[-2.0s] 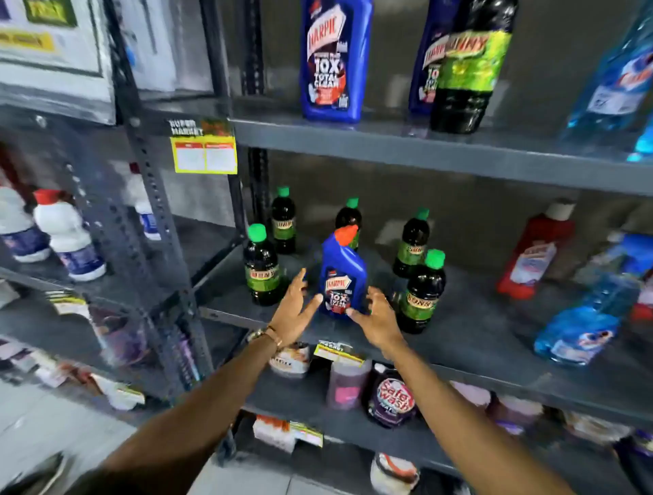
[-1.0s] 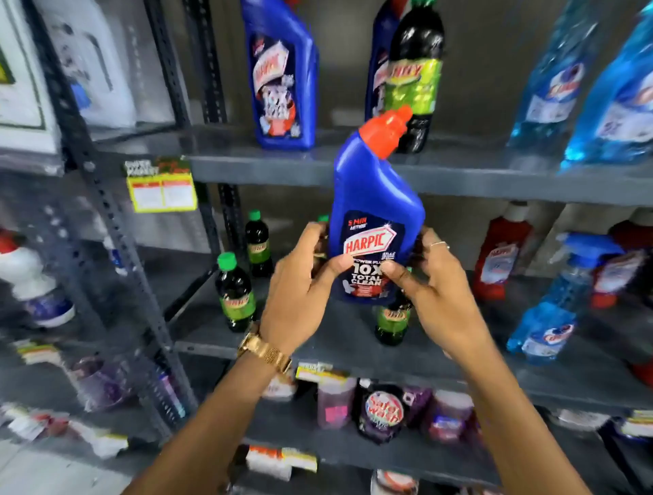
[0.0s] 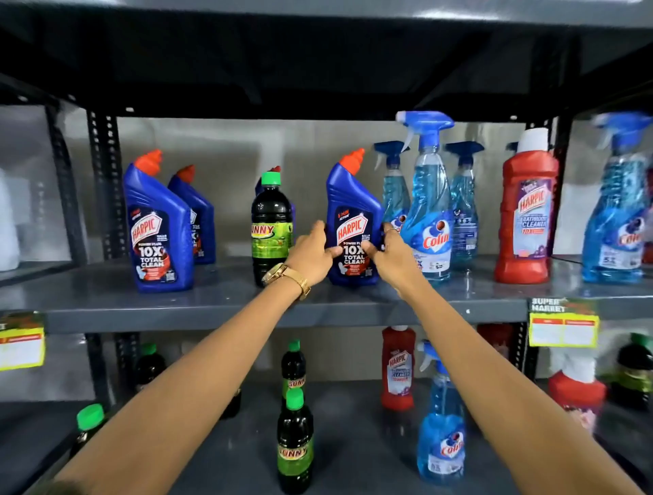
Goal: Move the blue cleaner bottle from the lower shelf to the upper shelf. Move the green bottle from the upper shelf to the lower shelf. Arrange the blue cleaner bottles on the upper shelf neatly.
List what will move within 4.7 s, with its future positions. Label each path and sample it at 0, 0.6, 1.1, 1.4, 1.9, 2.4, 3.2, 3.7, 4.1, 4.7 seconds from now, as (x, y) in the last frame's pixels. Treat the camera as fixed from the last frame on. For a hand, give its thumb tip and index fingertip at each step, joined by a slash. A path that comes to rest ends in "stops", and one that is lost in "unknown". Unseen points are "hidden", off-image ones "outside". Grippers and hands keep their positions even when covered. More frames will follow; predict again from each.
blue Harpic toilet cleaner bottle: (353, 223) (353, 232) (353, 232) (353, 232) (353, 232) (353, 232) (353, 232) (353, 232) (351, 225) (284, 223)
dark Sunny bottle with green cap: (271, 230) (274, 233) (247, 232) (183, 258) (180, 446) (202, 440) (200, 456) stops
left hand: (340, 248)/(328, 236) (280, 226)/(265, 223) (245, 232)/(239, 227) (172, 282)/(165, 250) (173, 477)/(165, 435) (203, 460)/(190, 439) (181, 446)/(156, 420) (309, 260)/(295, 236) (346, 253)/(329, 242) (271, 256)/(266, 239)
right hand: (363, 245)/(369, 231) (287, 256)/(294, 244) (245, 268)/(257, 245) (176, 322)/(201, 271) outside/(199, 445) (204, 483)/(219, 442) (205, 480)/(227, 421) (345, 263)/(349, 245) (362, 265)/(380, 243) (288, 259)/(308, 247)

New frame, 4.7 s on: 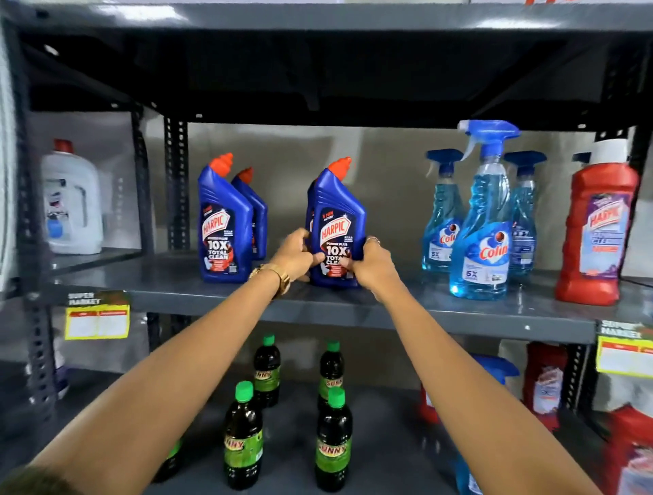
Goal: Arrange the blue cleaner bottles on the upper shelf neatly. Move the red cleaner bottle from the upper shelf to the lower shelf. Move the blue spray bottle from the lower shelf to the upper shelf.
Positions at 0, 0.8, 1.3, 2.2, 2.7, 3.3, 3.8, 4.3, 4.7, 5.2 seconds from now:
blue Harpic toilet cleaner bottle: (337, 227) (320, 226) (318, 235) stops
red Harpic bathroom cleaner bottle: (598, 225) (598, 225) (598, 225) (625, 214) (558, 334) (431, 432) (422, 427) (435, 435) stops
blue Colin spray bottle: (492, 376) (492, 376) (492, 376) (492, 376) (492, 376) (492, 376) (492, 376) (492, 376) (542, 440) outside
left hand: (323, 256)/(320, 241) (308, 252)/(289, 217) (535, 253)/(523, 212) (620, 218)/(598, 222) (544, 371)/(542, 353) (421, 449)/(420, 435) (411, 443)/(407, 432) (477, 469)/(470, 441) (480, 460)/(465, 432) outside/(520, 476)
right hand: (339, 261)/(358, 251) (337, 260)/(356, 243) (579, 221)/(569, 204) (639, 232)/(638, 221) (575, 389)/(574, 340) (438, 458)/(447, 429) (432, 452)/(439, 427) (506, 449)/(515, 451) (507, 458)/(505, 439) outside/(574, 487)

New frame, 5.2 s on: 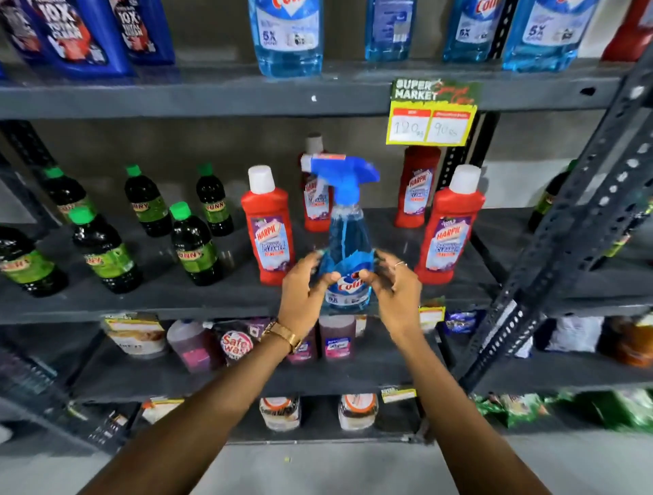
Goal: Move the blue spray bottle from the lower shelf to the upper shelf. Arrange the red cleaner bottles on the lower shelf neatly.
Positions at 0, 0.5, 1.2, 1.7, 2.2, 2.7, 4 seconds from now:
red Harpic bathroom cleaner bottle: (267, 227) (267, 227) (267, 227) (267, 227) (267, 227) (267, 227) (294, 226)
blue Colin spray bottle: (347, 243) outside outside outside outside outside outside
left hand: (339, 271)/(328, 250) (408, 16)/outside outside outside outside outside (289, 259)/(283, 247)
right hand: (362, 272)/(367, 251) (461, 14)/(457, 0) outside outside outside outside (298, 248)/(309, 233)

